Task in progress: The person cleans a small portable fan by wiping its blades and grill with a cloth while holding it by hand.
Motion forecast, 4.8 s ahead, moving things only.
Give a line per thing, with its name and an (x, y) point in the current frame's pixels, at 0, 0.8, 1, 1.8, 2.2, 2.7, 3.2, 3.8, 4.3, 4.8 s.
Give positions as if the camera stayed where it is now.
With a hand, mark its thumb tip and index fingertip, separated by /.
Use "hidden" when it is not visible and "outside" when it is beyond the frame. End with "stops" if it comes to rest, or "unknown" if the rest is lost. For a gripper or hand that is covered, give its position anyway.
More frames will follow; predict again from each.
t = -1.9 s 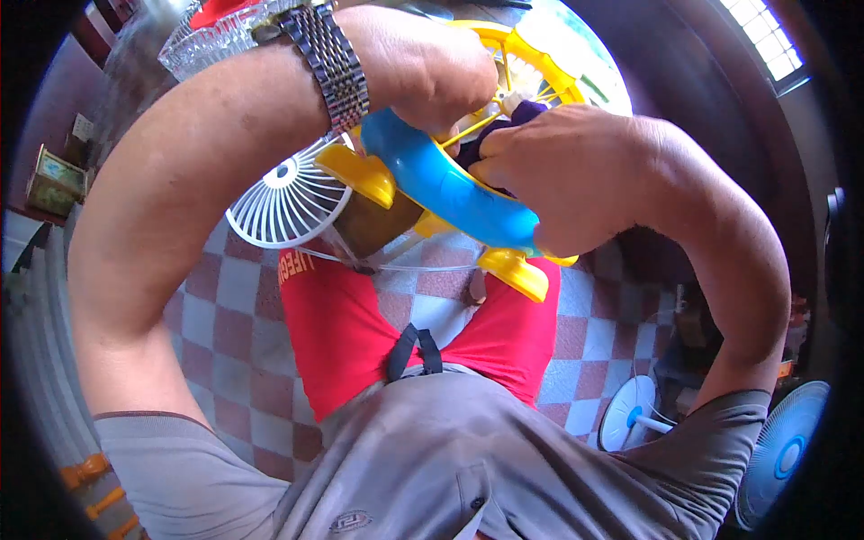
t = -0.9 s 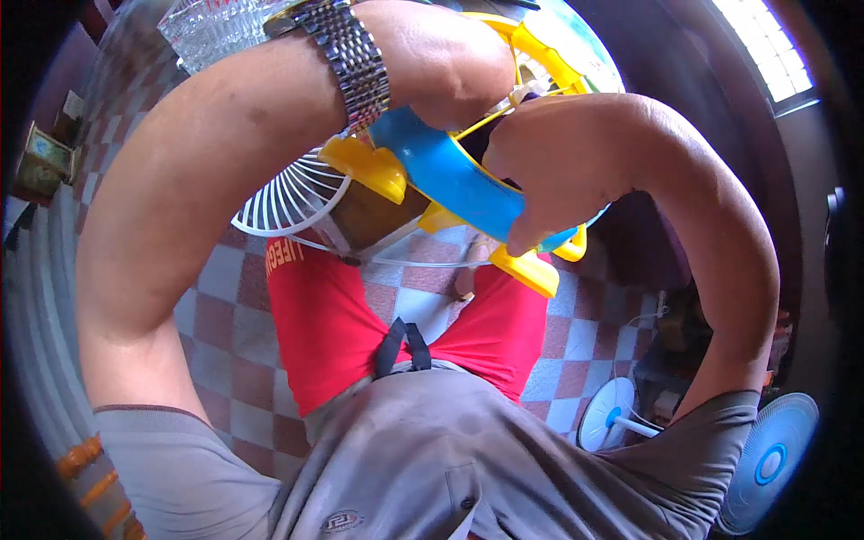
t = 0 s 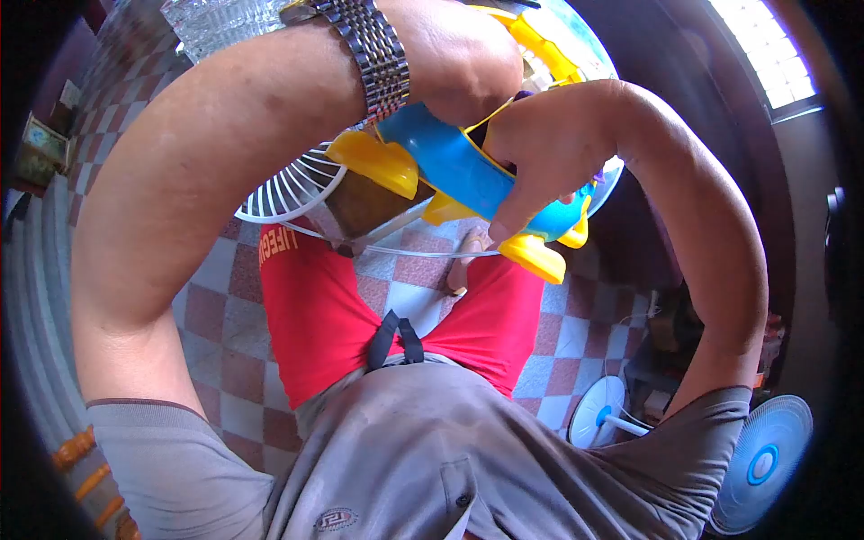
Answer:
small yellow and blue fan: (470, 146) (475, 146) (473, 148) (479, 151) (476, 150) (477, 154) (491, 141) (503, 120) (507, 128) (506, 133)
purple cloth: (481, 136) (538, 91) (538, 91) (539, 89) (536, 89) (585, 183) (569, 100) (662, 151) (631, 118) (577, 116)
left hand: (462, 103)/(470, 92) (471, 119)/(482, 98) (476, 123)/(492, 101) (468, 109)/(481, 96) (460, 108)/(474, 90) (470, 110)/(487, 92) (448, 98)/(459, 88) (450, 98)/(467, 85) (476, 100)/(474, 96) (475, 101)/(471, 96)
right hand: (489, 236)/(516, 187) (499, 241)/(511, 179) (501, 242)/(510, 176) (515, 248)/(516, 176) (513, 248)/(519, 179) (507, 247)/(510, 172) (625, 109)/(608, 69) (727, 107)/(684, 68) (674, 117)/(663, 69) (558, 216)/(558, 140)

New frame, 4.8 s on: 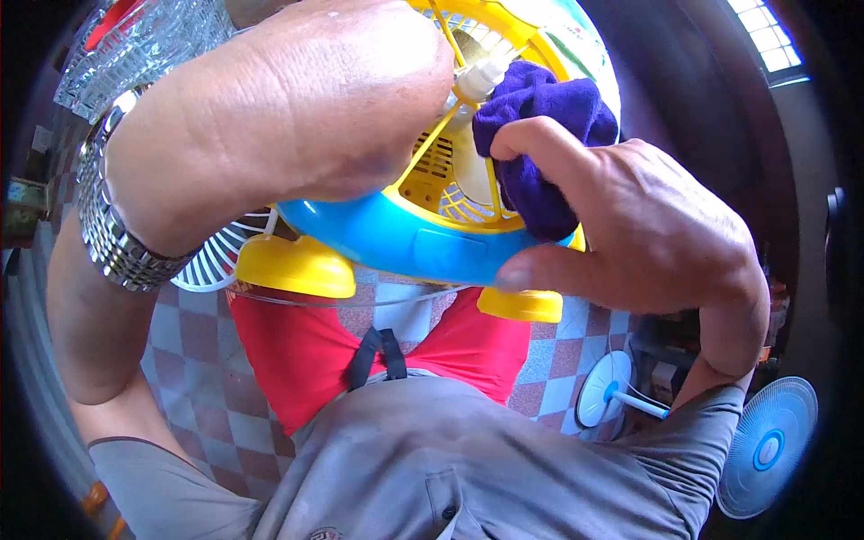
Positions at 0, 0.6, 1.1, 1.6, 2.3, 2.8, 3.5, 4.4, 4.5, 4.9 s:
small yellow and blue fan: (443, 162) (441, 188) (439, 169) (435, 188) (396, 204) (395, 201) (457, 247) (458, 175) stops
purple cloth: (547, 124) (547, 114) (539, 129) (539, 139) (466, 161) (502, 146) (556, 130) (550, 141) stops
left hand: (391, 126)/(390, 115) (401, 122)/(408, 107) (411, 148)/(415, 124) (403, 140)/(407, 111) (416, 164)/(413, 147) (419, 150)/(427, 125) (415, 151)/(435, 112) (428, 156)/(434, 127) (432, 160)/(437, 132) (430, 163)/(436, 137)
right hand: (520, 277)/(522, 161) (521, 267)/(523, 167) (518, 282)/(518, 186) (522, 304)/(511, 219) (443, 192)/(446, 156) (457, 242)/(495, 205) (532, 304)/(509, 209) (520, 268)/(502, 196) (512, 273)/(495, 200) (519, 277)/(499, 175)

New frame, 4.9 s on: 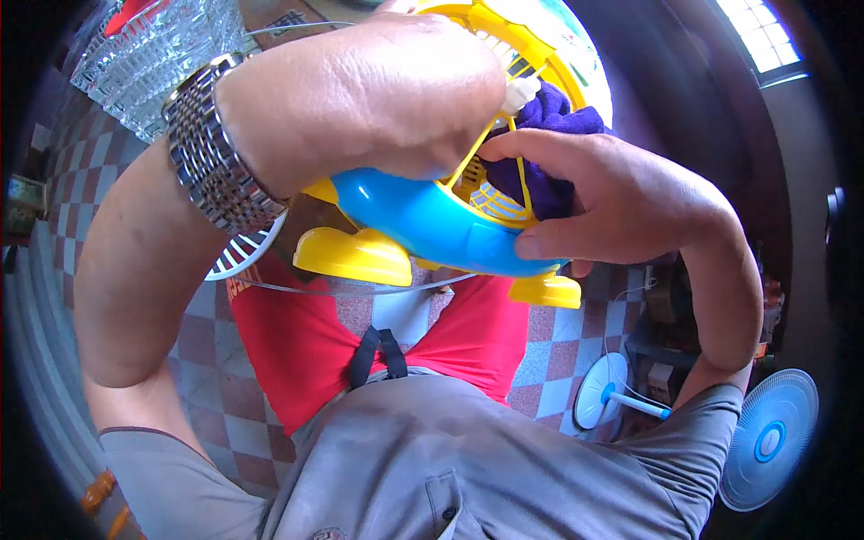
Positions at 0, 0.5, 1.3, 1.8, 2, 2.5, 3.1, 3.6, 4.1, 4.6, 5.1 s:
small yellow and blue fan: (462, 165) (467, 173) (488, 146) (497, 150) (496, 150) (496, 151) (471, 147) (471, 142) (468, 145) (462, 146) (468, 155)
purple cloth: (547, 132) (558, 124) (669, 164) (637, 239) (653, 211) (626, 196) (591, 205) (653, 178) (583, 183) (541, 129) (549, 165)
left hand: (438, 155)/(443, 131) (431, 137)/(427, 123) (421, 141)/(424, 126) (435, 126)/(456, 124) (437, 128)/(442, 132) (458, 106)/(475, 93) (433, 78)/(473, 67) (426, 84)/(452, 82) (436, 109)/(454, 92) (441, 120)/(454, 95) (465, 133)/(447, 107)
right hand: (522, 252)/(500, 166) (551, 275)/(509, 154) (736, 172)/(732, 153) (686, 248)/(684, 234) (691, 244)/(691, 230) (698, 173)/(676, 154) (655, 189)/(638, 175) (743, 146)/(720, 130) (594, 190)/(567, 160) (547, 154)/(549, 141) (582, 184)/(573, 185)

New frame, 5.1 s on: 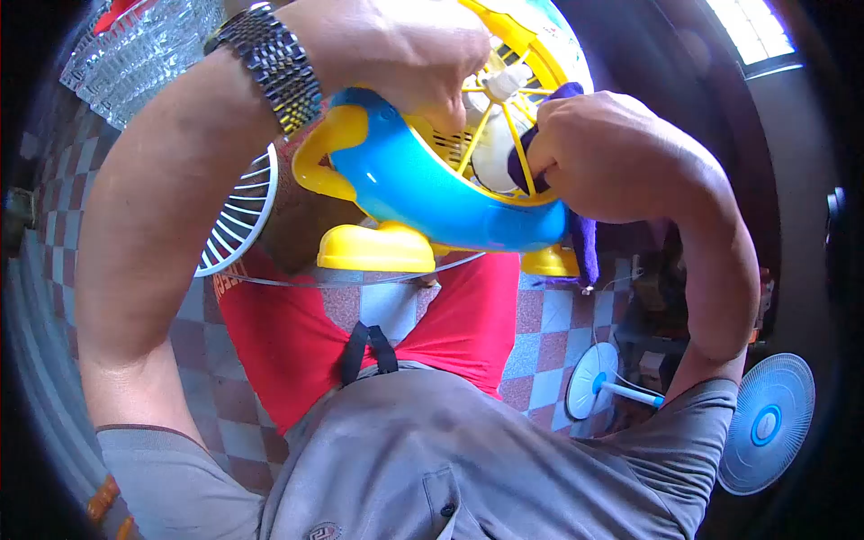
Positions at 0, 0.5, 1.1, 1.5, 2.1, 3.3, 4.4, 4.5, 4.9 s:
small yellow and blue fan: (454, 140) (462, 146) (483, 154) (483, 157) (486, 163) (489, 165) (497, 168) stops
purple cloth: (533, 151) (538, 121) (609, 85) (541, 119) (552, 140) (563, 147) (540, 171) (540, 177) (544, 178)
left hand: (450, 118)/(432, 94) (477, 112)/(465, 86) (465, 136)/(452, 94) (467, 137)/(445, 95) (478, 143)/(461, 102) (483, 152)/(465, 107) (480, 144)/(468, 103) (481, 143)/(469, 101) (488, 147)/(476, 105)
right hand: (567, 168)/(558, 170) (562, 156)/(553, 143) (663, 57)/(647, 51) (560, 148)/(550, 128) (581, 165)/(578, 158) (580, 182)/(572, 177) (573, 175)/(556, 165) (577, 179)/(556, 172) (586, 180)/(575, 176)

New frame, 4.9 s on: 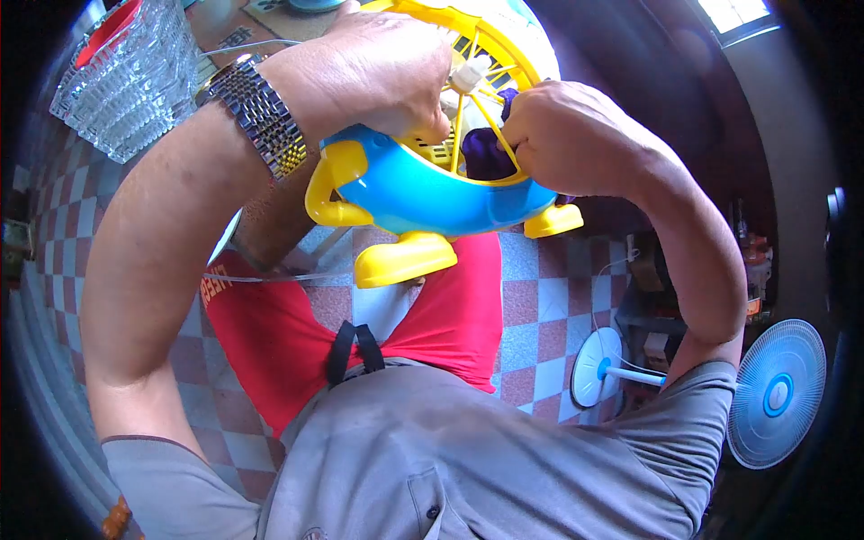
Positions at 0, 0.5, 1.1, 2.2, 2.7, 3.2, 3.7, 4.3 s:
purple cloth: (491, 151) (509, 154) (507, 153) (508, 153) (531, 156) (501, 157) (518, 160) (519, 171)
left hand: (424, 126)/(413, 89) (413, 148)/(420, 91) (426, 154)/(420, 98) (427, 138)/(440, 92) (429, 135)/(436, 92) (480, 145)/(446, 121) (448, 142)/(426, 119) (436, 138)/(442, 95)
right hand: (533, 146)/(525, 146) (532, 163)/(503, 124) (530, 160)/(512, 119) (561, 209)/(508, 148) (590, 153)/(563, 123) (528, 137)/(524, 147) (560, 148)/(508, 132) (545, 143)/(483, 135)

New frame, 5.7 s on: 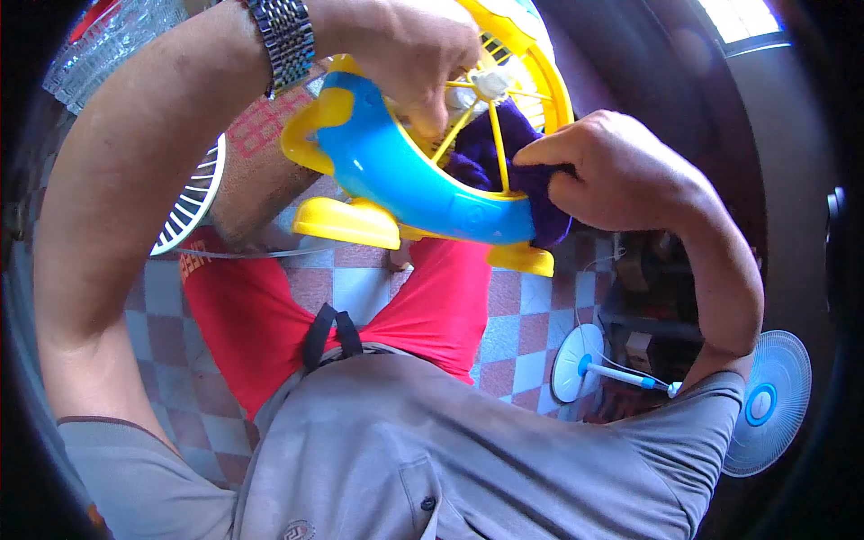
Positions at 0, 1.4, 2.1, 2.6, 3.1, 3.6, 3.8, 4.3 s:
small yellow and blue fan: (443, 146) (444, 139) (443, 146) (436, 147) (428, 154) (423, 147) (418, 149) (353, 120)
purple cloth: (508, 162) (528, 177) (529, 187) (516, 179) (516, 189) (485, 175) (469, 176) (412, 153)
left hand: (424, 125)/(420, 105) (439, 137)/(431, 105) (444, 128)/(440, 103) (451, 127)/(422, 100) (436, 138)/(430, 108) (416, 130)/(394, 107) (414, 129)/(397, 105) (340, 93)/(326, 80)
right hand: (561, 182)/(527, 153) (516, 219)/(476, 161) (534, 247)/(518, 193) (505, 216)/(483, 155) (505, 233)/(530, 201) (521, 248)/(484, 179) (511, 246)/(484, 182) (472, 204)/(420, 147)

